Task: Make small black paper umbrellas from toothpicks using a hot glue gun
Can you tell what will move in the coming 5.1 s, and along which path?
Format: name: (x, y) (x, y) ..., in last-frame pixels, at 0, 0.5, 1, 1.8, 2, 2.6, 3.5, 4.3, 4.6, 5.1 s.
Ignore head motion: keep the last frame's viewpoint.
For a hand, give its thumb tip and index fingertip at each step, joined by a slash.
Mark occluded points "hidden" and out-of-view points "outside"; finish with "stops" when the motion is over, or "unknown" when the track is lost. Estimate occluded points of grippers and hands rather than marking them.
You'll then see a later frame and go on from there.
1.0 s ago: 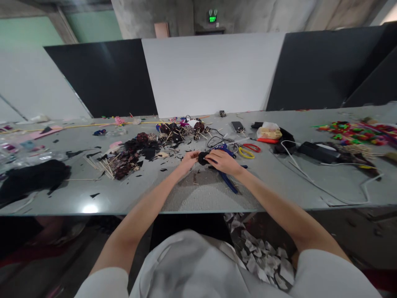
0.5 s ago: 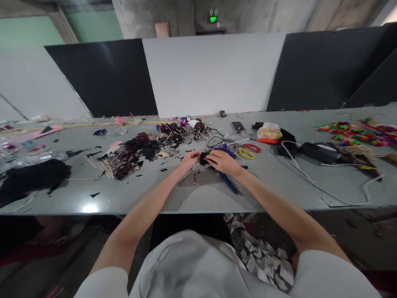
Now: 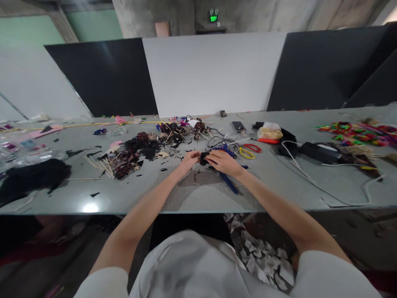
left hand: (204, 159)/(203, 158) (205, 158)/(203, 158) (205, 157)/(203, 158) (203, 156)/(203, 151) (203, 156)/(203, 147) (205, 160)/(205, 142) (205, 160)/(207, 145) (199, 152)/(201, 145) (200, 154)/(203, 150) unknown
right hand: (208, 162)/(204, 160) (207, 161)/(204, 158) (209, 156)/(208, 152) (205, 164)/(204, 150) (204, 165)/(203, 150) (209, 152)/(209, 152) (210, 155)/(212, 162) (206, 157)/(208, 160) (206, 156)/(209, 160) (208, 154)/(209, 159)

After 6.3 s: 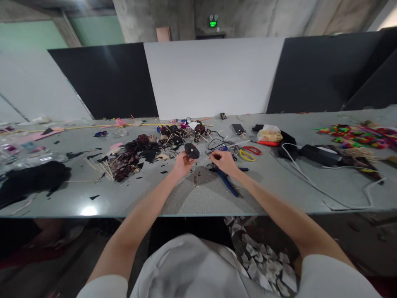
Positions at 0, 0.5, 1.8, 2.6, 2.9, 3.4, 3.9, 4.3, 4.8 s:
small black paper umbrella: (192, 151) (188, 149) (200, 154) stops
left hand: (191, 152)/(193, 148) (187, 149)/(188, 147) (200, 158)/(199, 153) (203, 155)/(200, 154) (202, 153)/(200, 154) (201, 151)/(199, 154) (201, 154)/(198, 155) (197, 154)/(194, 152) (198, 158)/(198, 154)
right hand: (210, 156)/(212, 160) (215, 151)/(218, 158) (214, 156)/(205, 151) (215, 160)/(207, 152) (219, 160)/(210, 152) (220, 159)/(212, 151) (215, 155)/(210, 154) (212, 154)/(211, 151) (210, 157)/(208, 155)

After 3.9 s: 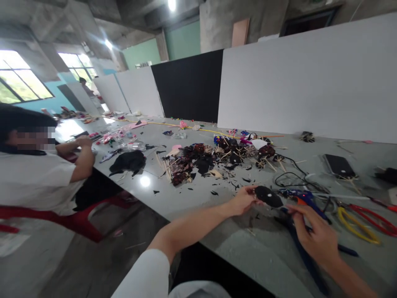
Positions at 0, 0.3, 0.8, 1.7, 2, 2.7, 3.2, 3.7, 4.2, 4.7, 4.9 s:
small black paper umbrella: (269, 196) (262, 190) (264, 194) (265, 197) (265, 196) (267, 198) (267, 200) (274, 202) stops
left hand: (268, 198)/(262, 195) (261, 195)/(256, 189) (262, 201)/(262, 194) (264, 201)/(260, 194) (265, 203)/(261, 194) (266, 204)/(262, 195) (266, 203)/(263, 197) (267, 200)/(265, 196) (266, 193)/(261, 204) stops
right hand: (294, 213)/(285, 206) (289, 210)/(287, 203) (284, 212)/(281, 207) (281, 217)/(276, 210) (276, 218)/(277, 207) (279, 217)/(274, 211) (284, 206)/(282, 205) (281, 210)/(281, 209) (281, 208)/(283, 210) (283, 207)/(283, 208) (284, 206)/(282, 211)

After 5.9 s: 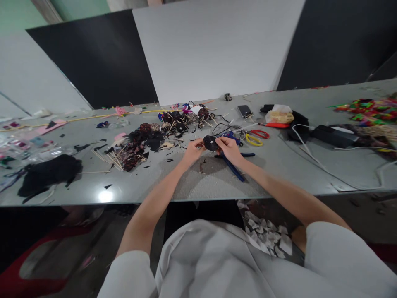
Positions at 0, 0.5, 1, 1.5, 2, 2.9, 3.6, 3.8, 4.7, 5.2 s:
small black paper umbrella: (210, 142) (210, 141) (207, 139) (205, 138) (198, 133) (203, 136) (200, 135) (198, 134) (207, 142) (204, 140)
left hand: (210, 146)/(210, 144) (210, 145)/(208, 146) (207, 141)/(203, 145) (206, 141)/(202, 144) (199, 135)/(194, 142) (205, 141)/(201, 139) (201, 138)/(198, 139) (201, 138)/(197, 137) (207, 145)/(205, 142) (204, 143)/(202, 141)
right hand: (215, 139)/(217, 146) (215, 139)/(216, 146) (214, 144)/(216, 142) (213, 146)/(212, 146) (210, 155)/(209, 156) (215, 143)/(214, 150) (215, 143)/(215, 150) (216, 142)/(215, 149) (214, 143)/(216, 147) (216, 141)/(215, 145)

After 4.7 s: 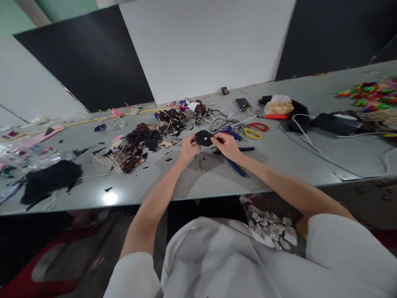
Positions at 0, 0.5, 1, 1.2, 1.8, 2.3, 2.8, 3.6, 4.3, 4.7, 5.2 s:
small black paper umbrella: (204, 138) (201, 137) (182, 129) (186, 128) (204, 141) (204, 141) (204, 142) (202, 142) (199, 141) (195, 137) (202, 143)
left hand: (205, 141)/(203, 139) (202, 140)/(200, 138) (187, 131)/(187, 134) (191, 132)/(189, 133) (203, 144)/(203, 142) (202, 145)/(202, 143) (202, 145)/(203, 143) (206, 144)/(202, 144) (205, 143)/(201, 141) (198, 141)/(195, 138) (208, 146)/(204, 145)
right hand: (212, 139)/(214, 144) (214, 137)/(213, 142) (218, 135)/(216, 139) (215, 135)/(213, 139) (210, 141)/(212, 144) (213, 141)/(212, 143) (218, 139)/(217, 141) (211, 138)/(212, 144) (213, 136)/(214, 141) (219, 131)/(220, 141) (210, 140)/(212, 144)

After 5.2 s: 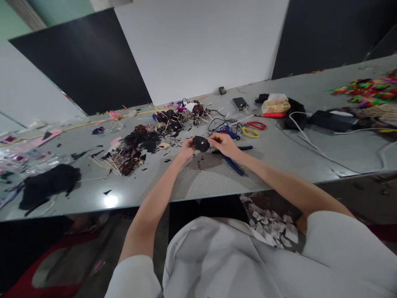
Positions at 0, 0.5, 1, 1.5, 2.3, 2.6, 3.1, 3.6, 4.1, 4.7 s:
small black paper umbrella: (200, 143) (200, 143) (193, 138) (198, 142) (185, 131) (191, 133) (197, 137) (202, 141) (205, 143) (206, 144)
left hand: (206, 146)/(202, 145) (205, 145)/(202, 144) (197, 140)/(194, 139) (204, 145)/(200, 142) (190, 135)/(186, 136) (194, 137)/(190, 135) (196, 142)/(196, 139) (200, 146)/(200, 143) (200, 147)/(202, 145) (203, 147)/(204, 145)
right hand: (208, 140)/(210, 144) (209, 139)/(212, 144) (213, 133)/(215, 144) (207, 144)/(211, 148) (210, 138)/(211, 146) (209, 140)/(215, 150) (208, 141)/(208, 141) (205, 151)/(206, 133) (203, 155)/(203, 134) (203, 154)/(202, 138)

